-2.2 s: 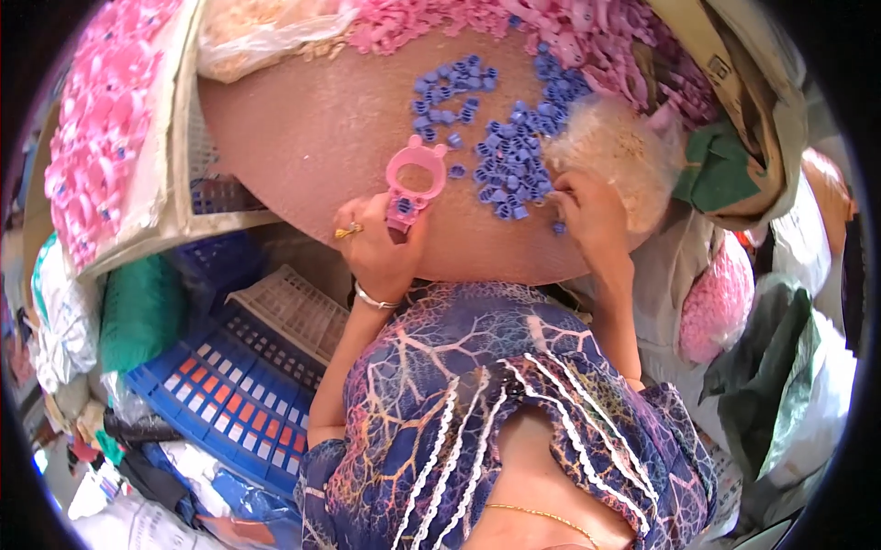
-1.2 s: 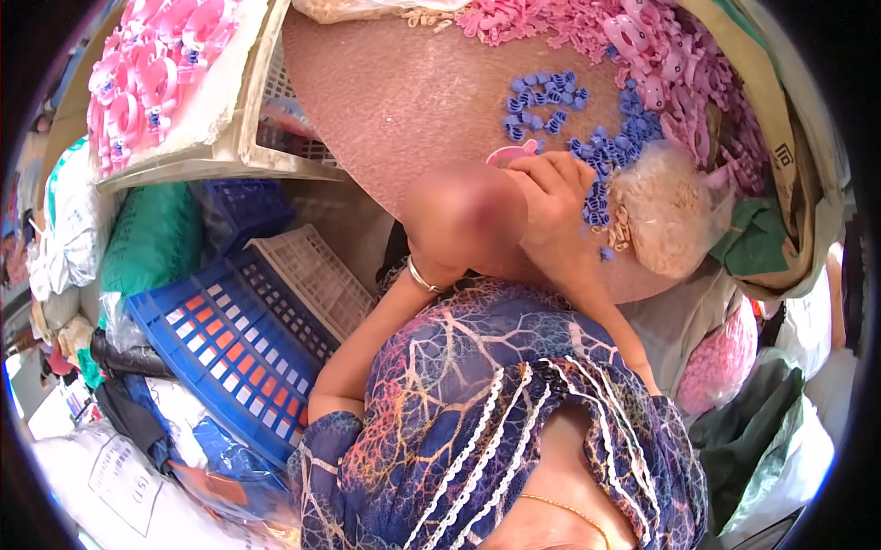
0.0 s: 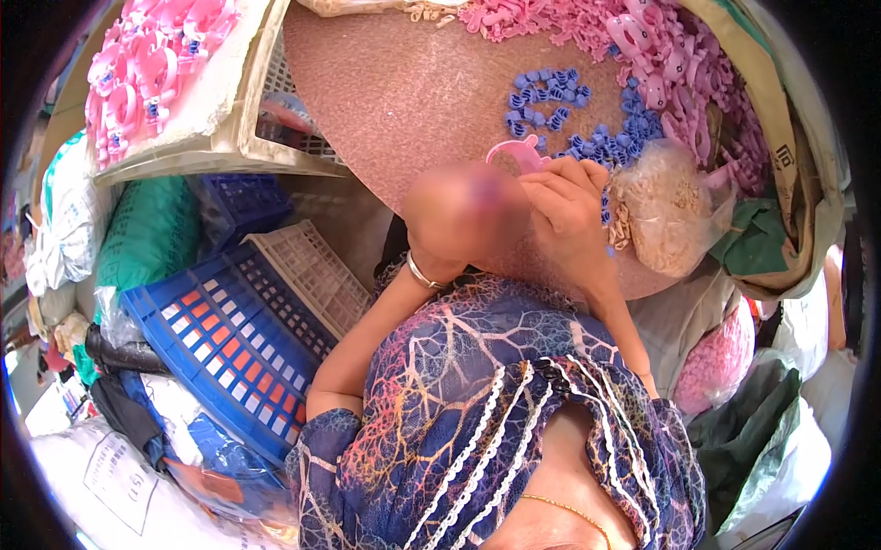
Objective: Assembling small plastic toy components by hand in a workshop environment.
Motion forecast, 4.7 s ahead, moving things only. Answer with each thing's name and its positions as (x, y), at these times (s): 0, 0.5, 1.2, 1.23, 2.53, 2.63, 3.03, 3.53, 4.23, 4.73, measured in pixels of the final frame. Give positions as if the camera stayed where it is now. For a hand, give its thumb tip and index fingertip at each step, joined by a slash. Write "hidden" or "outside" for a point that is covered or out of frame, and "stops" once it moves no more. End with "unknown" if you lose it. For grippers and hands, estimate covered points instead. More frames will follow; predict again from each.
pink bear-shaped ring frame: (509, 164) (512, 161) (500, 168) (500, 168) (494, 174) (493, 174) (492, 170) (491, 165) (498, 155) (494, 151)
small beige rubber band: hidden hidden hidden hidden hidden hidden (469, 31) (483, 168) hidden hidden
right hand: (523, 198)/(510, 191) (525, 199)/(508, 188) (505, 197)/(502, 179) (505, 198)/(503, 181) (513, 60)/(504, 52) (481, 50)/(471, 43) (476, 47)/(472, 40) (506, 169)/(497, 160) (503, 186)/(496, 175) (493, 188)/(479, 168)

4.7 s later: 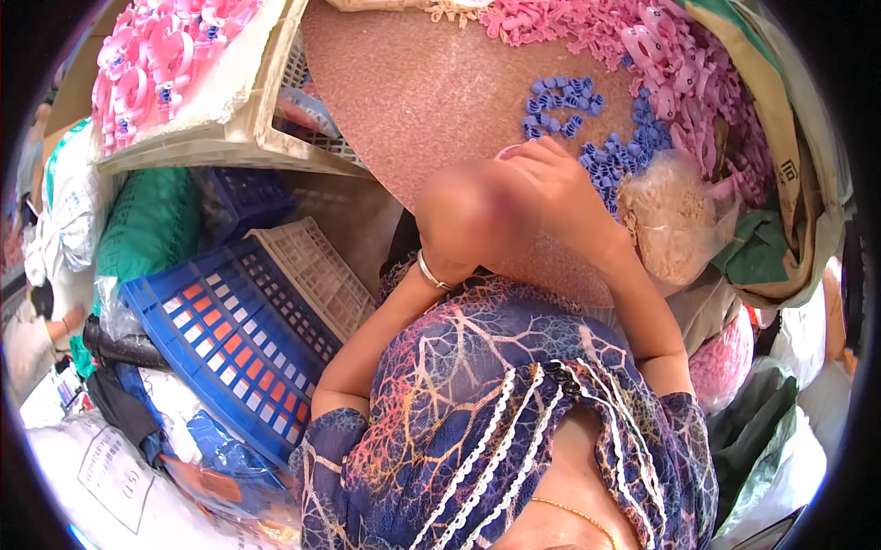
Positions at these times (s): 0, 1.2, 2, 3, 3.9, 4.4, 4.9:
pink bear-shaped ring frame: (509, 154) (507, 182) (458, 228) (519, 220) (533, 228) (542, 231) (554, 215)
left hand: (502, 206)/(488, 189) (498, 209)/(489, 182) (420, 230)/(442, 234) (480, 241)/(466, 201) (516, 238)/(516, 196) (530, 247)/(541, 209) (523, 236)/(541, 205)
right hand: (507, 191)/(495, 171) (523, 179)/(528, 171) (492, 203)/(489, 180) (547, 223)/(522, 176) (553, 223)/(543, 193) (567, 232)/(563, 211) (587, 222)/(607, 221)

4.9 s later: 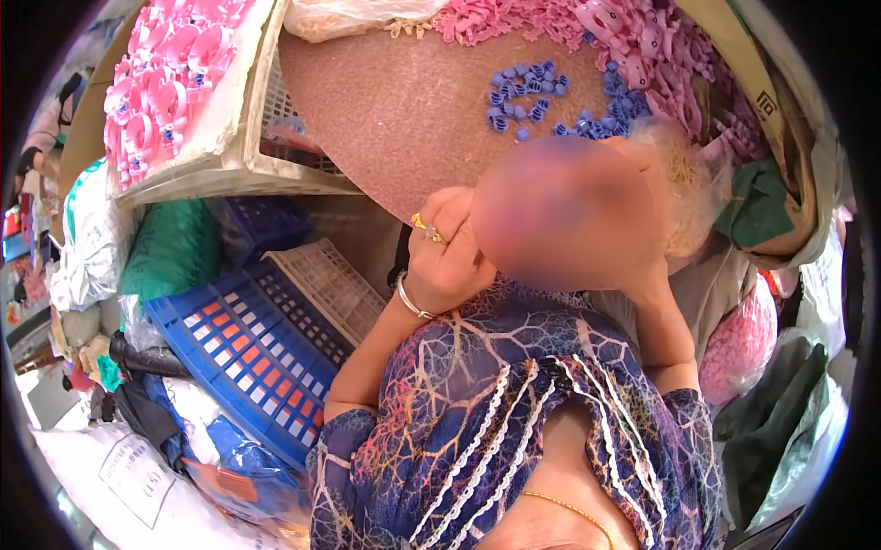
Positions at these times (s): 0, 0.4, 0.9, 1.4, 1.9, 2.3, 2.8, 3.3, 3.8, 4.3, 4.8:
pink bear-shaped ring frame: (517, 195) (523, 180) (521, 184) (517, 196) (509, 204) (517, 199) (517, 199) (485, 237) (449, 239) (444, 249) (443, 253)
small beige rubber band: hidden (513, 196) (507, 196) (508, 191) (508, 186) (502, 191) (493, 196) hidden hidden hidden hidden
left hand: (499, 224)/(502, 188) (502, 219)/(494, 186) (502, 223)/(502, 191) (507, 229)/(504, 193) (504, 223)/(504, 190) (507, 223)/(501, 190) (498, 231)/(484, 189) (463, 253)/(465, 226) (431, 252)/(446, 243) (426, 255)/(436, 248) (427, 254)/(436, 248)
right hand: (552, 197)/(566, 191) (541, 199)/(555, 208) (529, 194)/(535, 205) (532, 222)/(535, 216) (524, 197)/(522, 171) (523, 196)/(513, 178) (547, 169)/(550, 126) (497, 196)/(488, 164) (455, 206)/(449, 178) (434, 218)/(432, 199) (433, 231)/(432, 211)

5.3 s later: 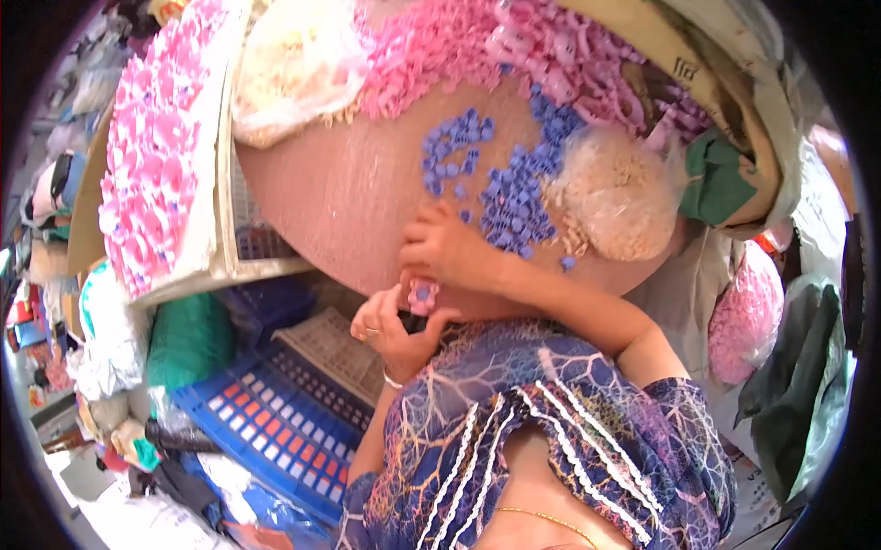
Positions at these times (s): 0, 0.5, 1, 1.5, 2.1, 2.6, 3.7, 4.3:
pink bear-shaped ring frame: (423, 291) (439, 266) (443, 245) (447, 250) (447, 249) (435, 253) (438, 252) (444, 254)
small pink plastic lever: hidden (501, 81) (477, 199) (462, 267) (461, 265) hidden (448, 265) (459, 257)
left hand: (443, 300)/(395, 289) (445, 280)/(420, 267) (452, 264)/(426, 252) (454, 273)/(430, 254) (452, 274)/(430, 252) (448, 274)/(427, 254) (453, 268)/(429, 249) (455, 271)/(432, 253)
right hand: (411, 274)/(411, 263) (487, 98)/(491, 87) (487, 190)/(472, 188) (469, 268)/(465, 259) (460, 263)/(465, 257) (447, 265)/(444, 250) (442, 250)/(440, 243) (431, 247)/(438, 243)

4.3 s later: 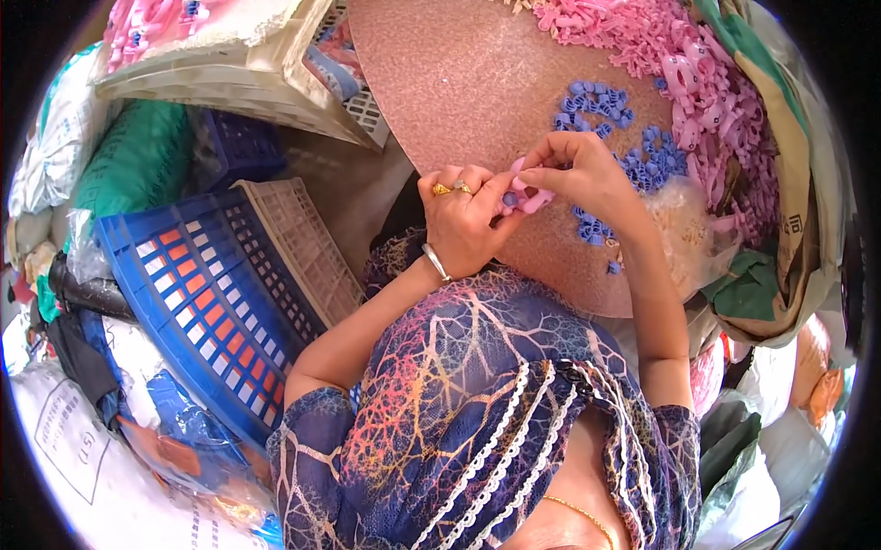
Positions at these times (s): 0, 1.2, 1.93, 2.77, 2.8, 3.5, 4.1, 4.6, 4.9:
pink bear-shaped ring frame: (523, 190) (522, 190) (468, 97) (141, 4) hidden hidden hidden hidden hidden
pink bear-shaped ring frame: hidden hidden hidden hidden hidden hidden (677, 111) (526, 150) (527, 150)
pink bear-shaped ring frame: hidden hidden hidden hidden hidden hidden (642, 129) (665, 133) (665, 133)
left hand: (514, 210)/(512, 180) (516, 209)/(510, 180) (442, 130)/(451, 114) unknown
right hand: (522, 176)/(525, 176) (523, 178)/(522, 166) (642, 154)/(639, 141) (623, 204)/(622, 193) (627, 202)/(626, 192) (651, 76)/(676, 54) (697, 132)/(700, 123) (568, 139)/(566, 125) (575, 139)/(578, 126)

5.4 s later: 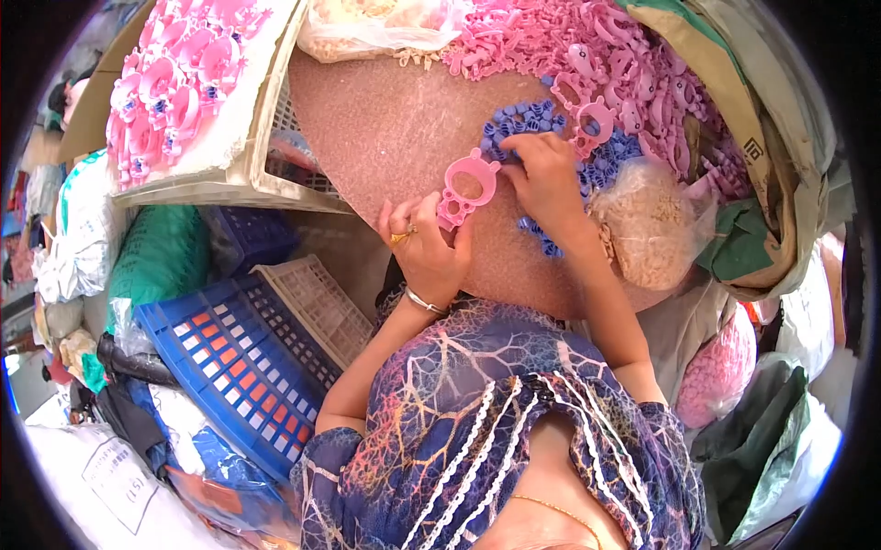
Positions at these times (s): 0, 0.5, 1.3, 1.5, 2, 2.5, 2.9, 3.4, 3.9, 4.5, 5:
small blue plastic insert: (504, 155) (465, 203) (459, 208) (457, 211) (459, 211) (461, 210) (459, 214) (463, 216) stops
small pink plastic lever: hidden hidden hidden hidden (487, 68) (533, 119) hidden hidden hidden hidden hidden
small pink plastic lever: hidden hidden hidden hidden hidden hidden hidden hidden (488, 107) (486, 108) (479, 215)
right hand: (504, 164)/(506, 150) (467, 216)/(468, 192) (472, 206)/(473, 189) (511, 142)/(514, 130) (480, 81)/(486, 70) (544, 109)/(530, 104) (530, 135)/(535, 128) (466, 83)/(468, 74) (516, 105)/(508, 93) (496, 110)/(501, 102) (490, 208)/(478, 199)

